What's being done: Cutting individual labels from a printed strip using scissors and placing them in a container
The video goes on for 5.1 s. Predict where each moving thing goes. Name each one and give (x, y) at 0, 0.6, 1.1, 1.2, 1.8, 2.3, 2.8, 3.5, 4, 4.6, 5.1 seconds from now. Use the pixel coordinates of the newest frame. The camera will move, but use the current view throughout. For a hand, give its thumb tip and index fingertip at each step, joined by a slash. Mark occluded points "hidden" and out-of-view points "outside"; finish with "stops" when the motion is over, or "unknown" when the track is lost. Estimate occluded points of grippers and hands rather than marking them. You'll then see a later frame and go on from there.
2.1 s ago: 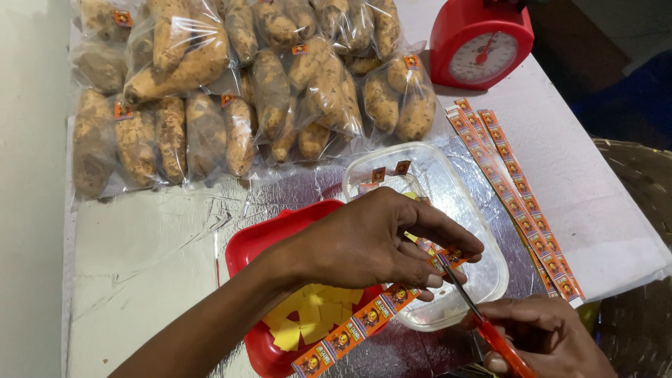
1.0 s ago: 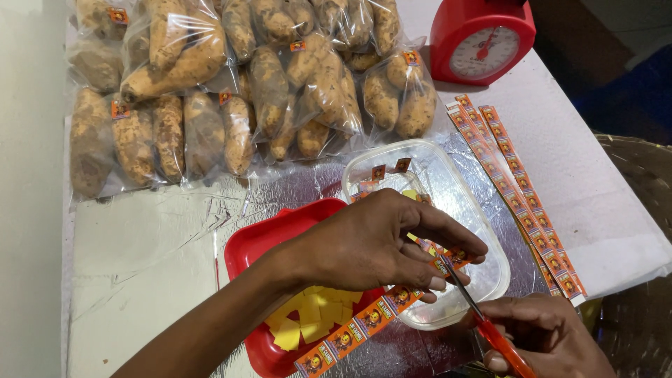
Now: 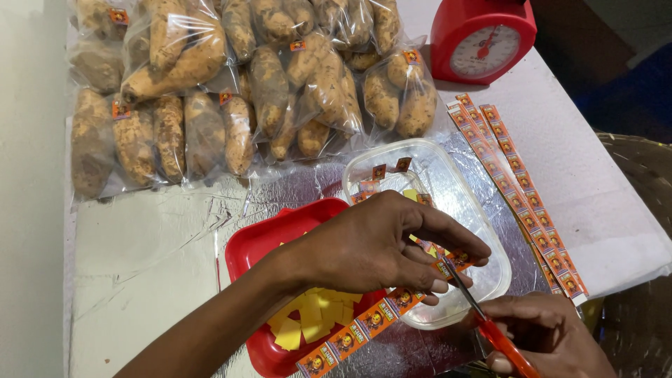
red-handled scissors: (486, 327) (486, 327) (491, 329) (501, 331) (513, 331) (482, 332) (453, 339) (421, 331) (418, 330) stops
orange printed label strip: (385, 312) (386, 313) (373, 313) (372, 313) (382, 317) (337, 268) (291, 351) (279, 354) (279, 352) (275, 355) (274, 356)
left hand: (446, 289)/(483, 257) (449, 292)/(484, 260) (445, 286)/(477, 247) (431, 280)/(474, 247) (448, 280)/(464, 219) (419, 173)/(388, 151) (330, 305)/(337, 278) (339, 318)/(341, 274) (334, 304)/(340, 270) (332, 310)/(341, 258) (332, 311)/(342, 260)
right hand: (490, 362)/(468, 318) (488, 358)/(468, 316) (501, 365)/(482, 319) (505, 365)/(480, 323) (516, 368)/(493, 321) (479, 363)/(463, 327) (446, 375)/(440, 318) (428, 352)/(415, 307) (422, 356)/(410, 308) (419, 358)/(408, 310) (424, 355)/(412, 308)

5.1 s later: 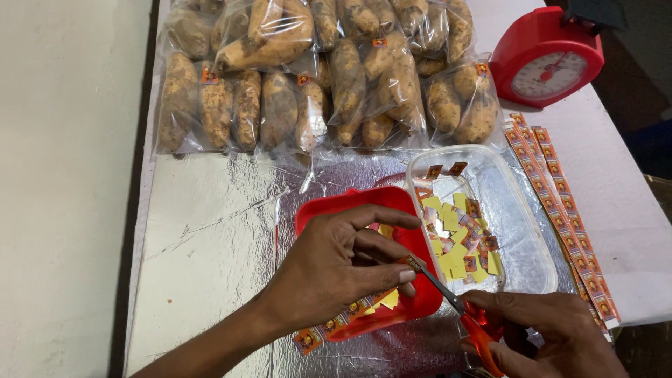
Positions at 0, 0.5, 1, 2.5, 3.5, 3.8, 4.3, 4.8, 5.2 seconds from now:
red-handled scissors: (466, 316) (466, 316) (465, 319) (461, 318) (458, 315) (465, 314) (497, 304) (549, 314) (561, 329)
orange printed label strip: (356, 309) (356, 308) (355, 313) (355, 318) (354, 321) (353, 317) (357, 310) (380, 291) (501, 271)
left hand: (419, 274)/(424, 234) (419, 276)/(424, 238) (419, 281)/(423, 271) (416, 288)/(427, 250) (414, 290)/(430, 230) (415, 290)/(425, 226) (417, 275)/(402, 262) (413, 257)/(427, 227) (555, 256)/(579, 231)
right hand: (473, 340)/(464, 296) (477, 337)/(466, 298) (475, 338)/(464, 298) (471, 341)/(461, 297) (466, 340)/(457, 296) (469, 336)/(462, 299) (497, 331)/(487, 292) (539, 342)/(532, 298) (548, 353)/(539, 317)

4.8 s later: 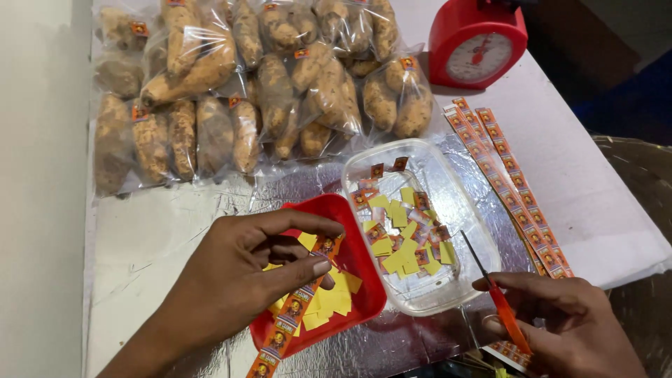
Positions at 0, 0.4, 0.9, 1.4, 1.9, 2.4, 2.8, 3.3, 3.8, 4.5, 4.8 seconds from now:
red-handled scissors: (498, 297) (515, 310) (492, 318) (482, 312) (485, 313) stops
orange printed label strip: (295, 308) (404, 271) (399, 275) (392, 283) (392, 285) (394, 283) (397, 285) (398, 284) (402, 289) stops
left hand: (326, 268)/(342, 235) (452, 248)/(475, 219) (439, 260)/(474, 227) (433, 267)/(470, 233) (434, 268)/(470, 234) (437, 265)/(472, 234) (439, 269)/(475, 235) (441, 269)/(478, 237) (445, 275)/(483, 240) stops
right hand: (490, 327)/(482, 284) (504, 335)/(495, 300) (501, 356)/(480, 312) (490, 348)/(469, 307) (486, 346)/(465, 310) (482, 338)/(462, 312) (489, 346)/(470, 310) (491, 348)/(475, 308) (493, 350)/(477, 308) (489, 345)/(468, 313) (490, 349)/(468, 312)

